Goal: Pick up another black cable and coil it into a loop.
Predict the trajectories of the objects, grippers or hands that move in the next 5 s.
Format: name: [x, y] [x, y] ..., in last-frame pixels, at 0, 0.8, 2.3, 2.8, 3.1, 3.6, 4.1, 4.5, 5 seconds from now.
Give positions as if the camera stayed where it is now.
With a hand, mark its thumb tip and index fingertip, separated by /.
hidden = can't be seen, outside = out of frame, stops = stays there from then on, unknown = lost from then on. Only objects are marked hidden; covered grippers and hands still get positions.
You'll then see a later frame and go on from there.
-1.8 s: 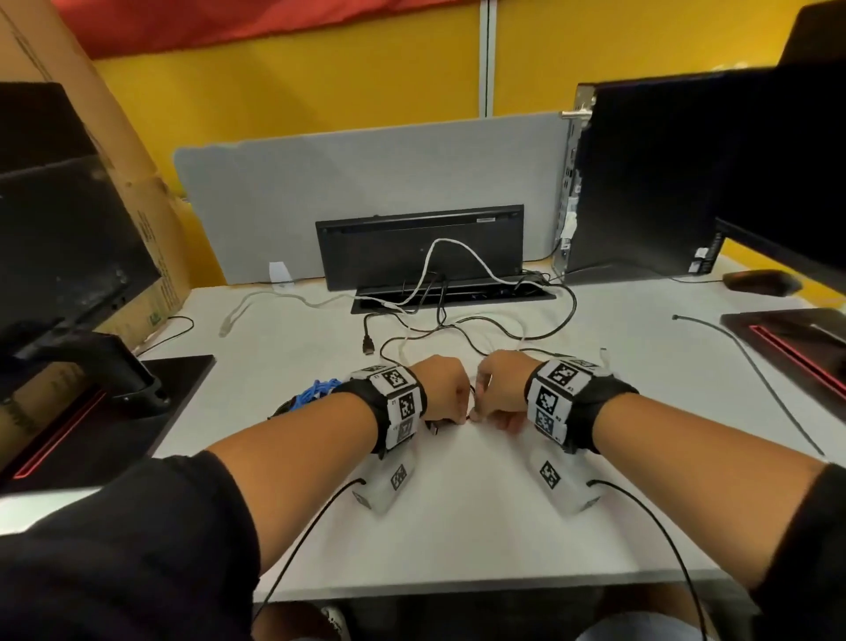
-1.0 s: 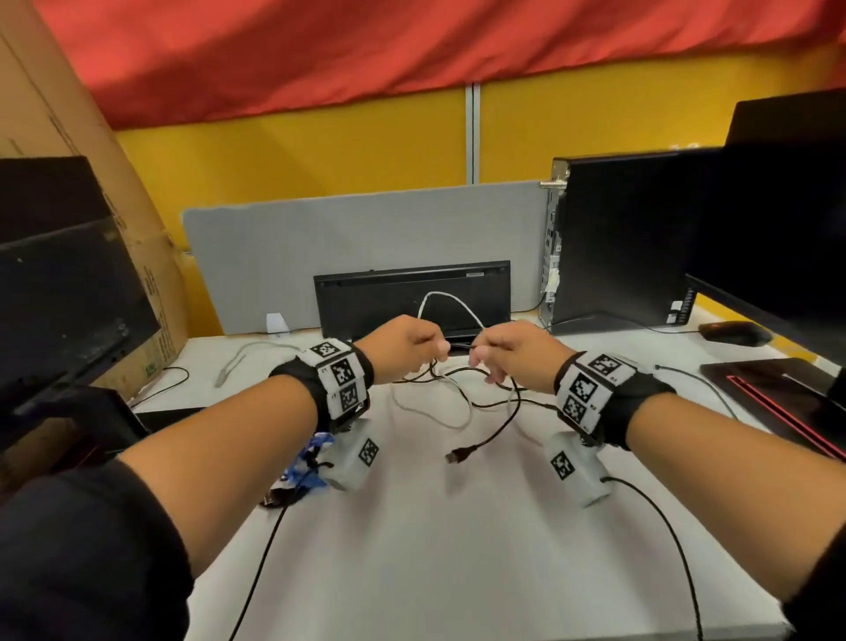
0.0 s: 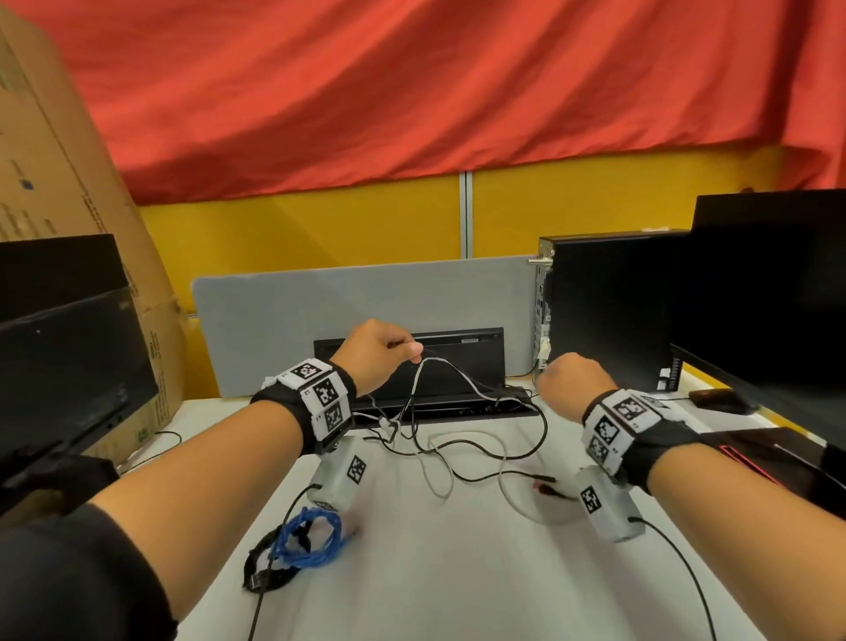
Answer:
black USB cable: [456, 370] [439, 351] [453, 351] [451, 343] [469, 329] [499, 317] [461, 333] [476, 345] [504, 348]
left hand: [418, 340]/[418, 359] [391, 347]/[388, 368] [400, 335]/[401, 357] [462, 339]/[457, 359] [418, 328]/[412, 353] [363, 313]/[363, 336] [458, 326]/[453, 351] [447, 343]/[443, 371] [409, 365]/[403, 395]
right hand: [546, 382]/[547, 394] [565, 338]/[558, 348] [575, 352]/[567, 368] [442, 351]/[444, 364] [515, 319]/[514, 328] [599, 312]/[587, 320] [456, 337]/[451, 318] [501, 330]/[500, 338] [559, 330]/[557, 343]

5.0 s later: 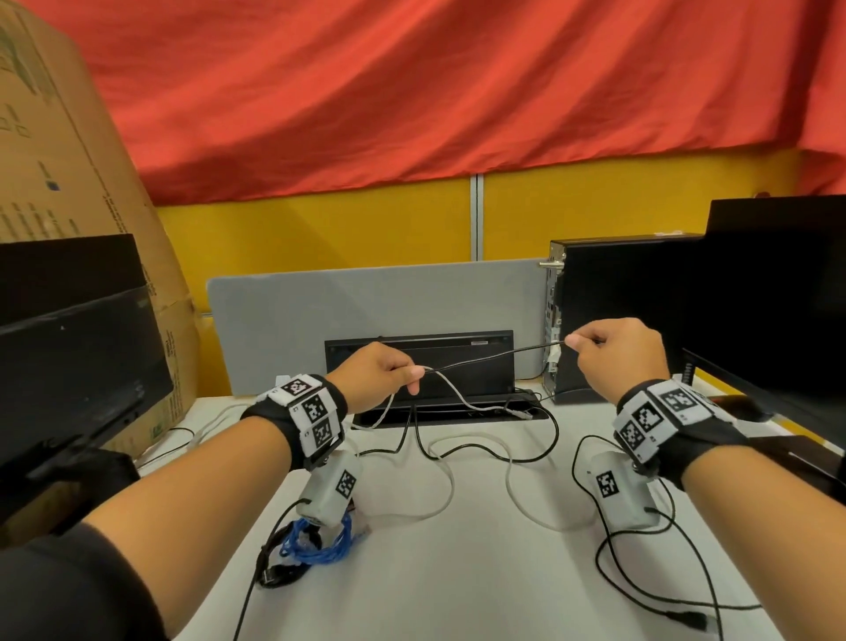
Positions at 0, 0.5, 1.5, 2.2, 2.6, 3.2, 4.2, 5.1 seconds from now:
black USB cable: [516, 350] [481, 375] [478, 393] [431, 417] [458, 429] [433, 414] [444, 406] [463, 429]
left hand: [420, 366]/[415, 396] [428, 347]/[450, 324] [472, 414]/[510, 392] [443, 387]/[449, 371] [466, 406]/[500, 412] [437, 370]/[458, 366] [450, 371]/[472, 366] [472, 401]/[502, 419]
right hand: [571, 333]/[568, 346] [529, 426]/[521, 446] [501, 356]/[502, 381] [464, 446]/[485, 483] [483, 373]/[490, 390] [446, 479]/[465, 516] [470, 417]/[448, 429] [472, 370]/[471, 375]

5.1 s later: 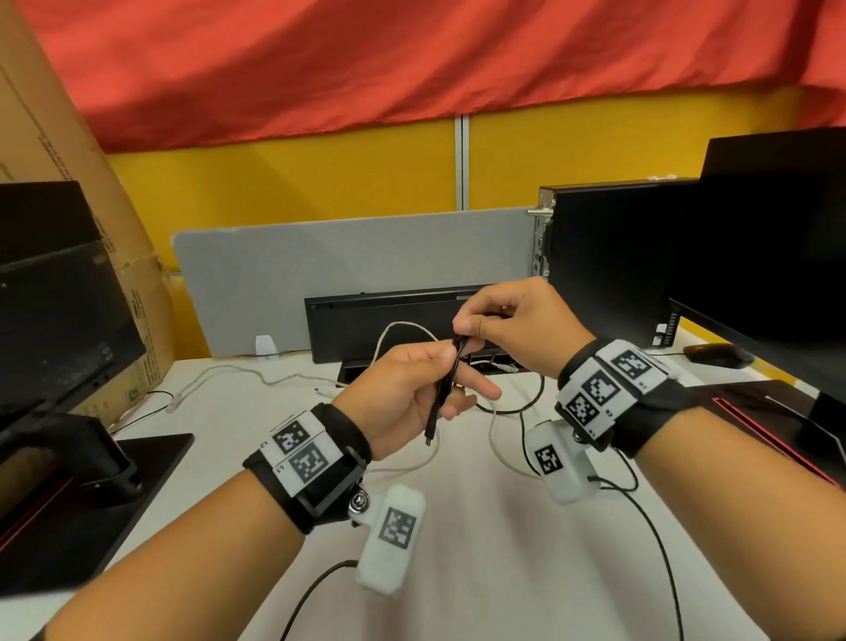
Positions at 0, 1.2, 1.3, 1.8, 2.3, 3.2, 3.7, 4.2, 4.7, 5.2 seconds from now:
black USB cable: [447, 381] [439, 384] [450, 377] [443, 374] [446, 369] [446, 402] [449, 387] [441, 396] stops
left hand: [455, 351]/[487, 369] [457, 364]/[468, 401] [457, 357]/[469, 394] [420, 331]/[413, 357] [433, 342]/[427, 365] [427, 362]/[421, 385] [430, 355]/[431, 379] [425, 364]/[433, 369] [421, 354]/[429, 375] [421, 351]/[432, 379]
right hand: [456, 320]/[455, 325] [464, 325]/[461, 331] [468, 323]/[454, 329] [474, 337]/[453, 331] [449, 376]/[445, 385] [458, 350]/[454, 353] [449, 382]/[447, 399] [441, 385]/[441, 371] [446, 385]/[437, 387] [483, 355]/[484, 365]

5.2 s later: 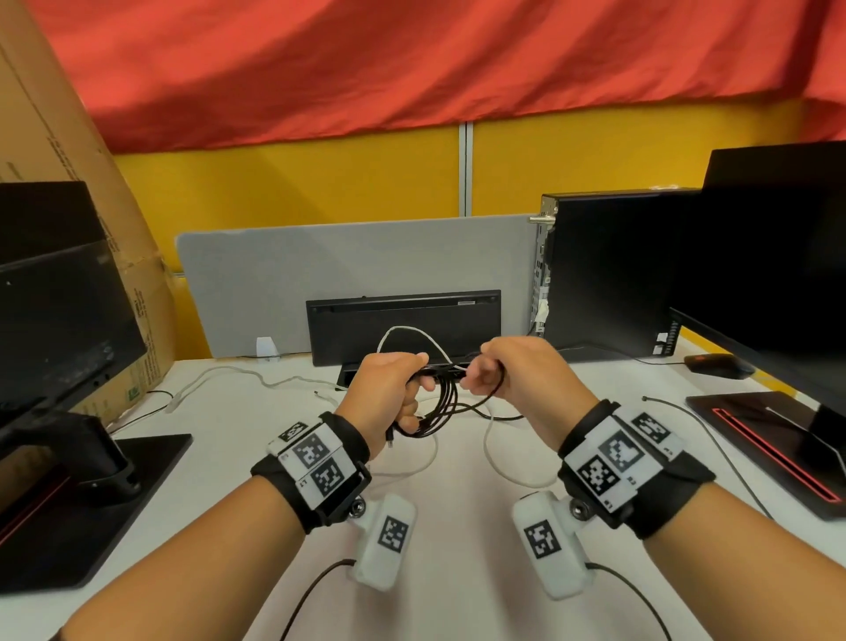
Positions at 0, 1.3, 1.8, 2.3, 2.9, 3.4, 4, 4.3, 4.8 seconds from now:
black USB cable: [439, 397] [396, 408] [461, 381] [453, 377] [457, 377] [444, 382] [419, 377] [445, 368] [445, 368]
left hand: [421, 356]/[431, 385] [388, 358]/[389, 383] [425, 333]/[441, 363] [418, 331]/[436, 361] [427, 338]/[443, 371] [418, 337]/[428, 366] [381, 334]/[401, 357] [401, 334]/[426, 355] [403, 340]/[431, 362]
right hand: [483, 361]/[483, 372] [494, 370]/[514, 397] [470, 395]/[461, 402] [466, 386]/[450, 392] [440, 397]/[433, 401] [476, 398]/[464, 394] [488, 380]/[473, 382] [471, 376]/[464, 393] [452, 380]/[444, 392]

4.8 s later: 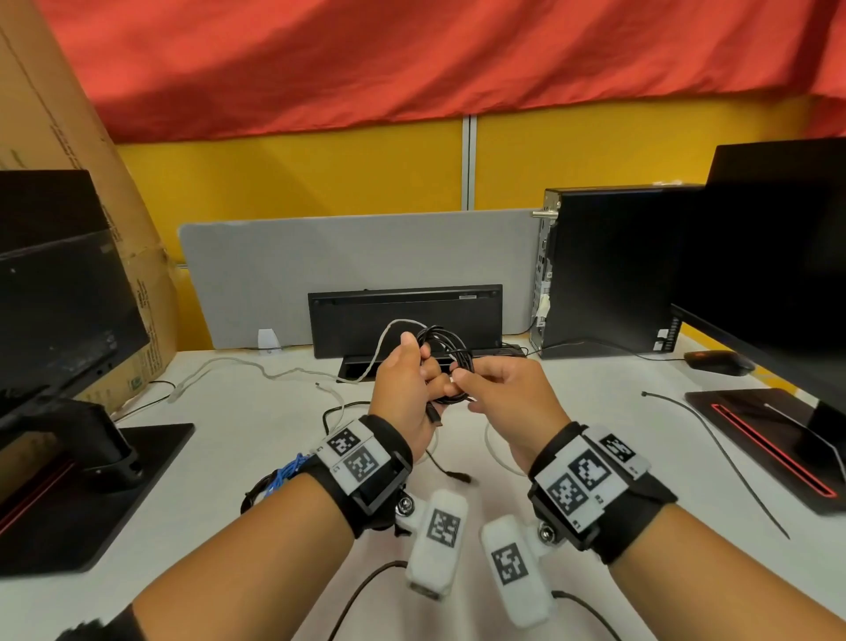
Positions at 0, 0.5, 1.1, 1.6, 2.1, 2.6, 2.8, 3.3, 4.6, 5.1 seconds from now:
black USB cable: [447, 359] [452, 367] [448, 396] [438, 388] [434, 384] [456, 363] [455, 358] [460, 370] [461, 366] [451, 355]
left hand: [405, 331]/[432, 353] [419, 344]/[442, 365] [452, 347]/[464, 371] [433, 345]/[453, 359] [424, 337]/[439, 353] [431, 320]/[451, 331] [434, 324]/[452, 331] [437, 330]/[461, 343] [429, 347]/[450, 348] [425, 345]/[450, 346]
right hand: [454, 372]/[445, 383] [454, 357]/[449, 365] [461, 391]/[462, 400] [486, 362]/[477, 372] [498, 363]/[483, 368] [463, 364]/[445, 363] [456, 358]/[444, 372] [441, 384]/[461, 399] [477, 371]/[462, 365] [459, 356]/[457, 381]

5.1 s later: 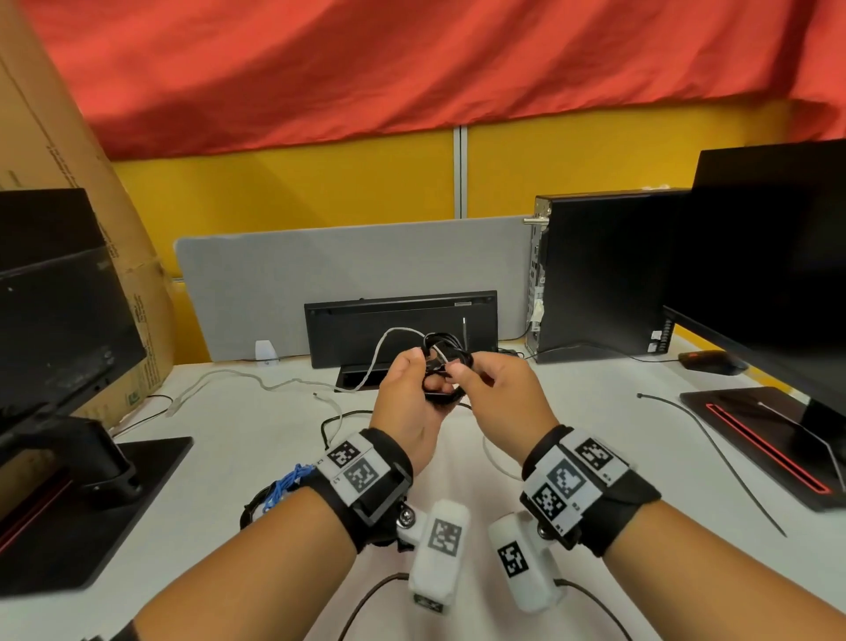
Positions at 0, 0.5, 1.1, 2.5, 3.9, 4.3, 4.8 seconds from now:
black USB cable: [446, 362] [463, 376] [458, 384] [440, 390] [439, 384] [415, 383] [366, 408]
left hand: [421, 353]/[445, 353] [446, 365]/[454, 364] [441, 375]/[445, 375] [415, 343]/[435, 345] [413, 350]/[434, 357] [387, 349]/[413, 355] [335, 375]/[355, 378]
right hand: [453, 363]/[452, 388] [477, 363]/[472, 336] [469, 386]/[462, 370] [462, 388]/[462, 393] [448, 377]/[429, 362] [426, 395]/[425, 365] [361, 415]/[358, 404]

